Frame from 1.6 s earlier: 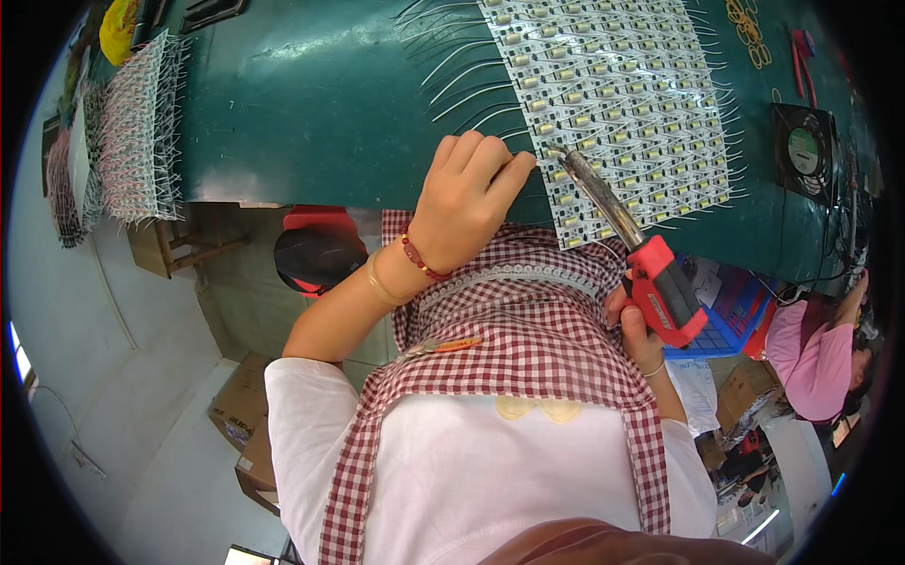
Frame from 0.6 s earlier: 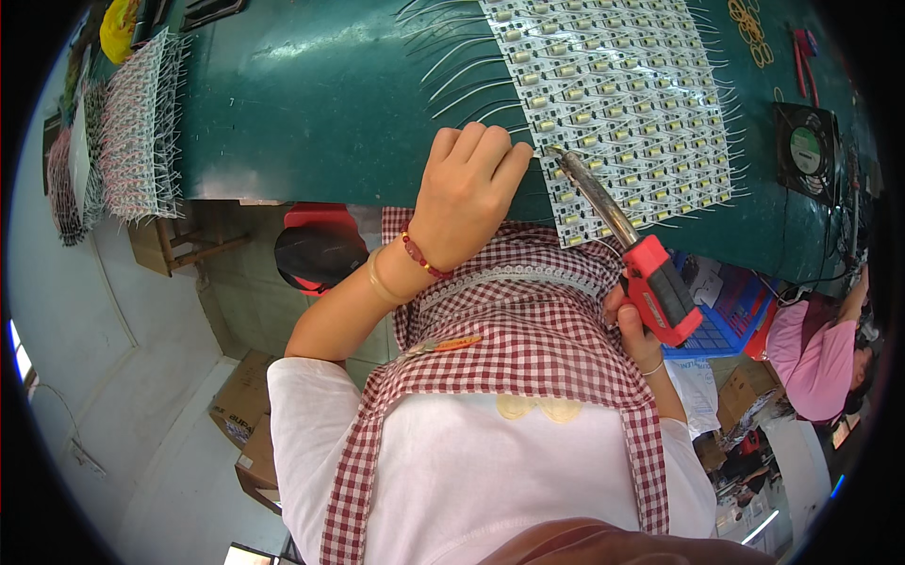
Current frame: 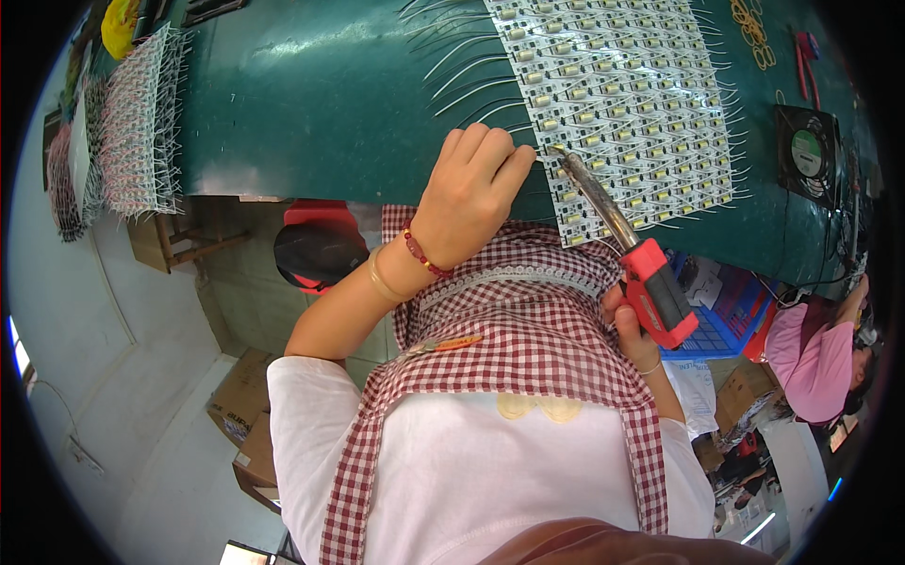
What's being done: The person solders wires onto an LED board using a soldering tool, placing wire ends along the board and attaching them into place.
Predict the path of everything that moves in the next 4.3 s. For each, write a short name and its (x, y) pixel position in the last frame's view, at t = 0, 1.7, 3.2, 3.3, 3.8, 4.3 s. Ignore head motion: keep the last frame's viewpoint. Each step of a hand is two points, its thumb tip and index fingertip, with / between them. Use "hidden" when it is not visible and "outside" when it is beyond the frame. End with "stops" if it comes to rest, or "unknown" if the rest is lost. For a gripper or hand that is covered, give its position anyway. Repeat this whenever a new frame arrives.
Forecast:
red and black soldering gun: (651, 277) (656, 290) (649, 291) (650, 291) (655, 294) (656, 301)
left hand: (510, 166)/(527, 153) (517, 189)/(538, 175) stops
right hand: (607, 309)/(607, 298) (614, 323)/(611, 314) (609, 318)/(609, 314) (609, 318)/(609, 315) (613, 321)/(612, 313) (620, 331)/(614, 320)

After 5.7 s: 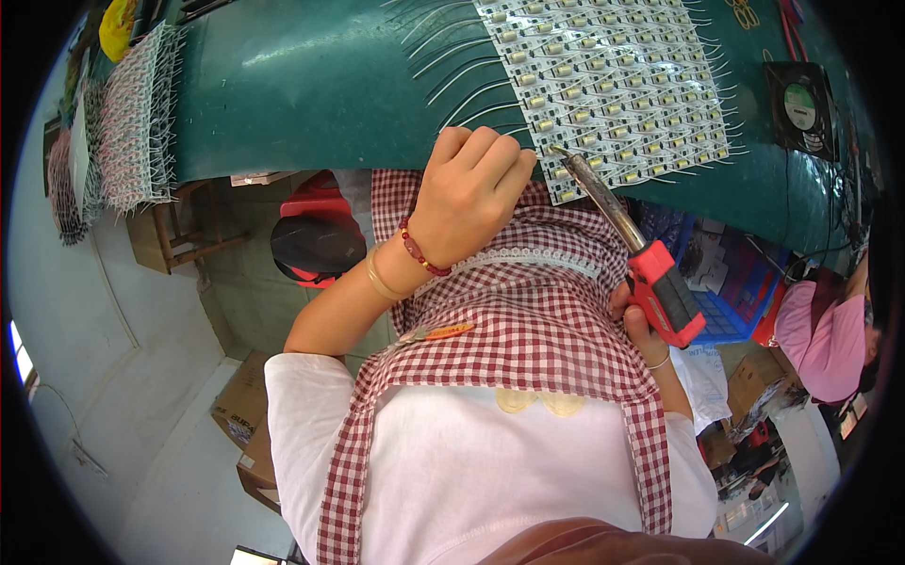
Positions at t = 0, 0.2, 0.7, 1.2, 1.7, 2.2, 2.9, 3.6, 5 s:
red and black soldering gun: (656, 277) (658, 285) (647, 288) (644, 284) (655, 290) (659, 298) (652, 296) (658, 291) (759, 126)
left hand: (514, 172)/(532, 155) (516, 186)/(536, 173) (518, 190)/(537, 177) (520, 185)/(535, 173) (518, 181)/(533, 172) (522, 195)/(537, 187) (520, 191)/(538, 183) (522, 187)/(535, 180) outside
right hand: (619, 306)/(616, 303) (621, 312)/(618, 310) (612, 311)/(615, 311) (612, 312)/(614, 310) (618, 314)/(617, 314) (620, 321)/(621, 320) (618, 324)/(620, 320) (620, 315)/(621, 313) (750, 160)/(717, 114)

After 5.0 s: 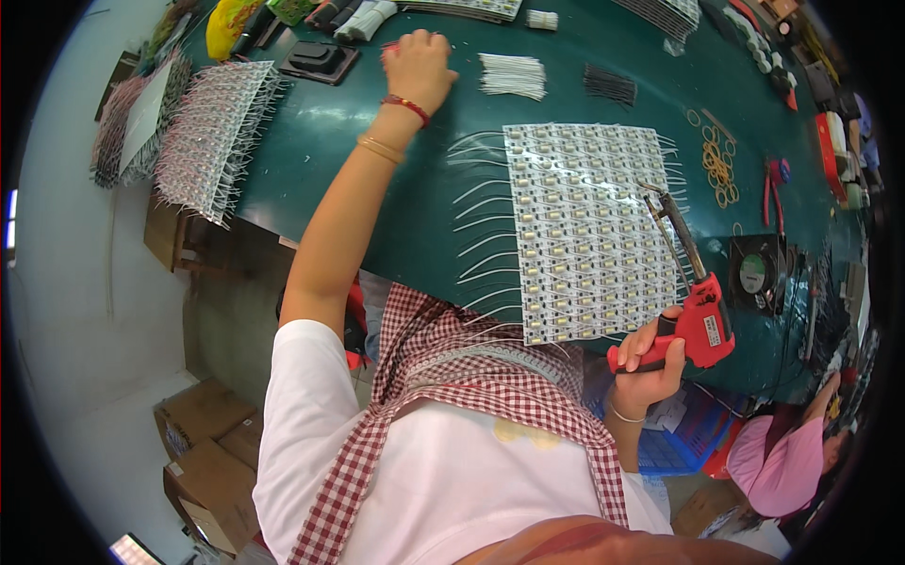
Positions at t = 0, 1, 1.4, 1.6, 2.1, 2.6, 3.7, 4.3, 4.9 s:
red and black soldering gun: (700, 314) (705, 284) (704, 274) (705, 273) (665, 195) (600, 197) (591, 211) (597, 212) (595, 236)
bunch of short red wires: hidden (411, 65) (420, 84) (434, 95) (474, 116) (490, 149) (492, 153) (489, 153) (488, 168)
left hand: (449, 76)/(440, 53) (413, 71)/(418, 64) (426, 87)/(439, 88) (433, 93)/(445, 91) (467, 116)/(475, 108) (472, 153)/(489, 141) (474, 156)/(486, 144) (471, 156)/(482, 144) (470, 173)/(485, 160)
right hand: (684, 340)/(669, 304) (689, 311)/(670, 274) (688, 302)/(668, 267) (690, 300)/(669, 265) (649, 224)/(634, 202) (583, 228)/(579, 235) (569, 245)/(568, 239) (571, 245)/(578, 240) (563, 277)/(573, 261)

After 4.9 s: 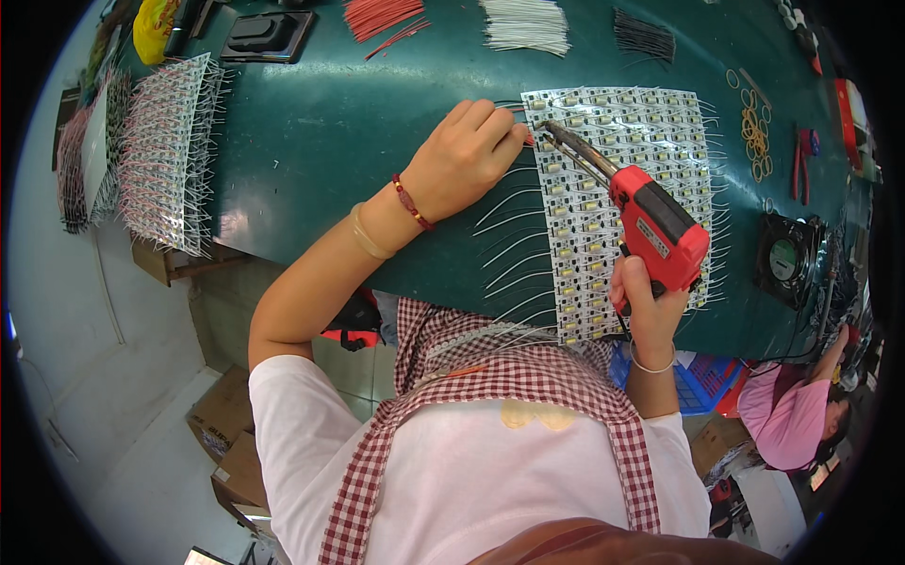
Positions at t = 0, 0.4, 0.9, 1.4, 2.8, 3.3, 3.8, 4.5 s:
red and black soldering gun: (651, 216) (658, 223) (647, 219) (670, 228) (658, 262) (652, 284) (636, 283) (635, 281)
bunch of short red wires: (529, 140) (528, 140) (526, 144) (526, 145) (528, 168) (531, 188) stops
left hand: (509, 146)/(525, 130) (509, 147)/(526, 131) (506, 149)/(522, 133) (505, 149)/(520, 133) (506, 175)/(524, 157) (510, 195)/(528, 178) stops
right hand: (619, 262)/(627, 241) (622, 262)/(628, 247) (628, 254)/(623, 259) (639, 267)/(638, 236) (630, 301)/(626, 281) (620, 324)/(614, 328) (612, 318)/(605, 317) (608, 320)/(611, 292)

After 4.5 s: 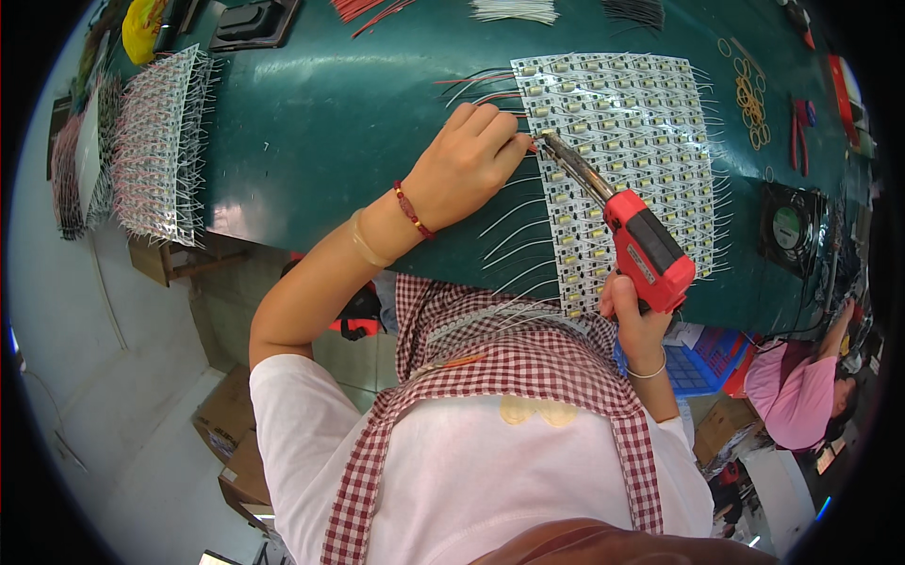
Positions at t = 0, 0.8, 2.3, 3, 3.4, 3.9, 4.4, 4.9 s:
red and black soldering gun: (639, 237) (660, 256) (650, 258) (661, 275) (646, 280) (646, 280) (637, 274) (658, 290)
bunch of short red wires: (532, 147) (538, 166) (539, 161) (537, 161) (540, 174) stops
left hand: (509, 154)/(528, 139) (514, 173)/(531, 157) (517, 170)/(533, 154) (516, 164)/(529, 154) (516, 183)/(534, 170) unknown
right hand: (615, 277)/(617, 251) (635, 294)/(634, 254) (620, 294)/(620, 259) (633, 313)/(631, 267) (619, 314)/(620, 276) (615, 308)/(617, 278) (610, 304)/(614, 274) (628, 320)/(632, 278)

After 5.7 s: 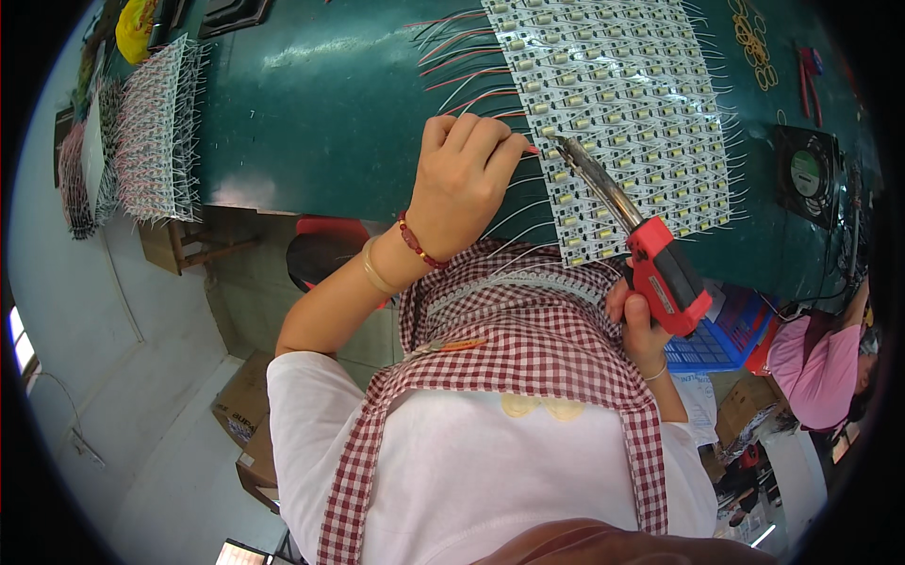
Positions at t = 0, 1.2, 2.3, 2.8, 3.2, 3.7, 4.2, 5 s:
red and black soldering gun: (660, 261) (661, 262) (660, 275) (660, 275) (662, 288) (649, 287) (652, 287) (662, 302)
bunch of short red wires: (530, 148) (534, 139) (542, 164) (542, 163) (548, 171) (548, 180) (548, 178) (557, 195)
left hand: (506, 152)/(521, 143) (508, 148)/(526, 136) (520, 173)/(535, 160) (519, 171)/(534, 159) (524, 177)/(535, 167) (526, 189)/(541, 177) (525, 187)/(541, 175) (528, 201)/(546, 189)
right hand: (624, 298)/(626, 252) (624, 299)/(627, 253) (623, 311)/(621, 277) (623, 307)/(620, 283) (629, 316)/(621, 303) (612, 316)/(614, 303) (617, 318)/(615, 304) (629, 332)/(622, 316)

